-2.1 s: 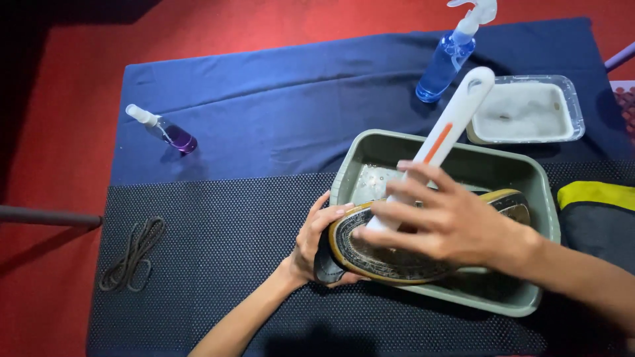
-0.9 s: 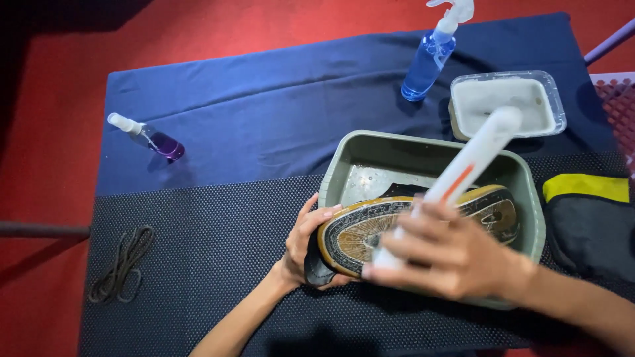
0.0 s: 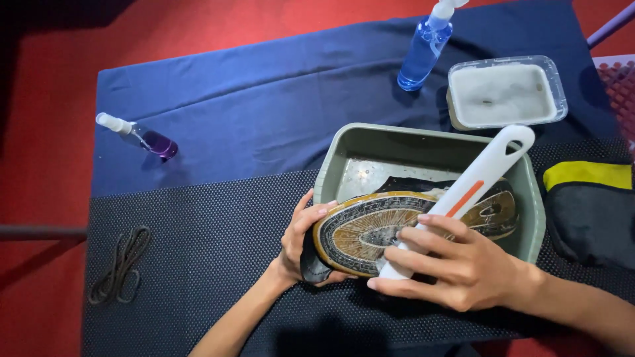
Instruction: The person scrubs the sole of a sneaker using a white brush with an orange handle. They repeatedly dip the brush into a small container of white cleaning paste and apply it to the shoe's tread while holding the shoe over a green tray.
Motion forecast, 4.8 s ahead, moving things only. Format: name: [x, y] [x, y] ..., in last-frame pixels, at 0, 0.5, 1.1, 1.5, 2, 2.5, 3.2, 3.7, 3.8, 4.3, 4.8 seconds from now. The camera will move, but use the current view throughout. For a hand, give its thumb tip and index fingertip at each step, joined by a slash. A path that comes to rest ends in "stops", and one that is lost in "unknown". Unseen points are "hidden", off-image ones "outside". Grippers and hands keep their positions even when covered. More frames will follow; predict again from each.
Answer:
white brush with orange stripe: [455, 207] [469, 185] [490, 189] [483, 212] [496, 206] [507, 189] [521, 214] [548, 209] [557, 185] [539, 170] [518, 163]
right hand: [395, 278]/[374, 280] [402, 251]/[382, 255] [425, 249]/[401, 252] [422, 279]/[401, 280] [433, 267]/[406, 268] [449, 238]/[423, 241] [455, 266]/[432, 269] [471, 250]/[444, 251] [493, 219]/[457, 220] [478, 213]/[445, 207] [459, 210]/[429, 207]

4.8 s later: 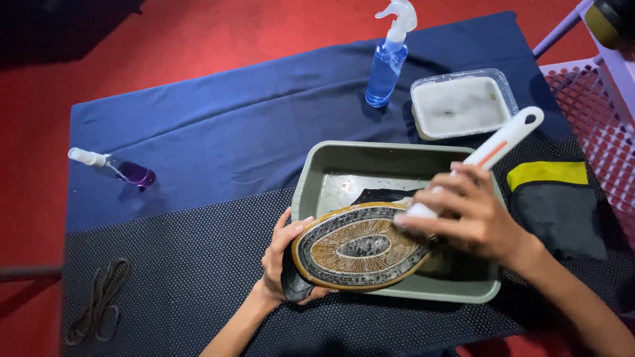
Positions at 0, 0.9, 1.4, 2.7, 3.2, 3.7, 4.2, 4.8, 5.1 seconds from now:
white brush with orange stripe: [472, 169] [418, 163] [376, 157] [339, 159] [354, 178] [375, 211] [393, 191] [411, 196] [424, 194]
right hand: [426, 216]/[399, 216] [376, 213]/[350, 217] [343, 209]/[312, 218] [309, 238]/[292, 246] [322, 262]/[312, 264] [333, 291]/[313, 292] [347, 272]/[334, 273] [359, 280]/[354, 277] [365, 270]/[359, 271]

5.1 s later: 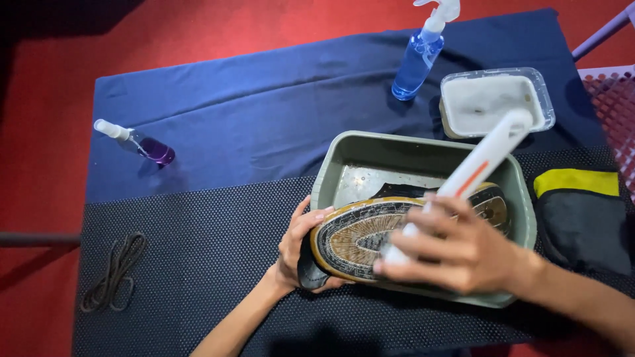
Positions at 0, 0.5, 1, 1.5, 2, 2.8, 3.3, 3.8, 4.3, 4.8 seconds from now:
white brush with orange stripe: [456, 191] [475, 179] [471, 215] [482, 216] [500, 193] [527, 198] [535, 194] [535, 177] [514, 169] [479, 175]
right hand: [388, 264]/[382, 264] [419, 236]/[396, 240] [407, 289]/[401, 288] [412, 284]/[406, 283] [442, 245]/[419, 247] [461, 245]/[438, 247] [470, 239]/[446, 238] [472, 218]/[445, 221] [451, 218]/[430, 219] [418, 233]/[403, 233]

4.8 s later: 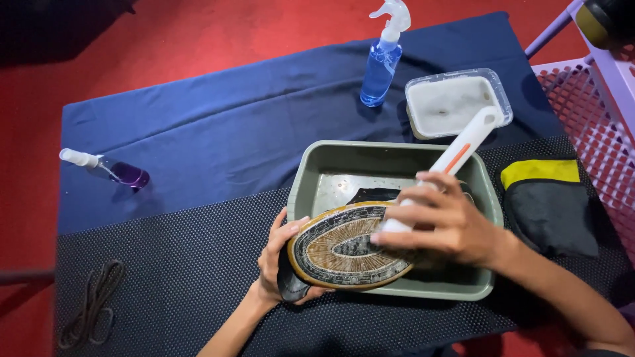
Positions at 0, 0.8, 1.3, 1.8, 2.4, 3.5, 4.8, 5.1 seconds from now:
black sneaker with tan sole: [383, 237] [381, 236] [377, 239] [371, 240] [366, 238] [373, 239] [377, 235] [377, 233]
white brush with orange stripe: [439, 175] [407, 163] [376, 160] [339, 156] [318, 183] [346, 172] [359, 195] [371, 200]
right hand: [389, 234]/[374, 237] [371, 227]/[343, 232] [344, 226]/[324, 236] [314, 223]/[291, 232] [297, 284]/[288, 273] [310, 252]/[310, 258] [320, 279]/[326, 279] [327, 280]/[333, 282]

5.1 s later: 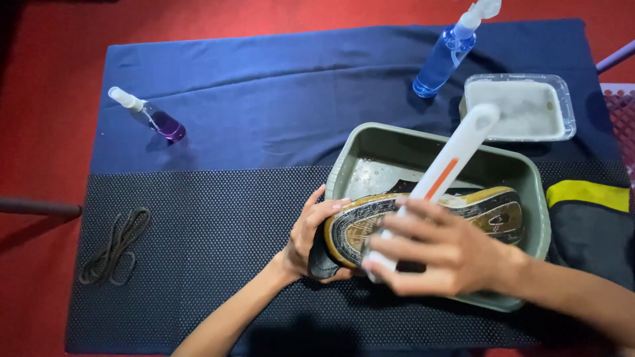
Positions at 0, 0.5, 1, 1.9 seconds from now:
white brush with orange stripe: [432, 192] [462, 168] [468, 188] [603, 221]
right hand: [370, 265]/[377, 268] [401, 229]/[402, 234] [411, 253]/[413, 254] [591, 169]/[591, 143]

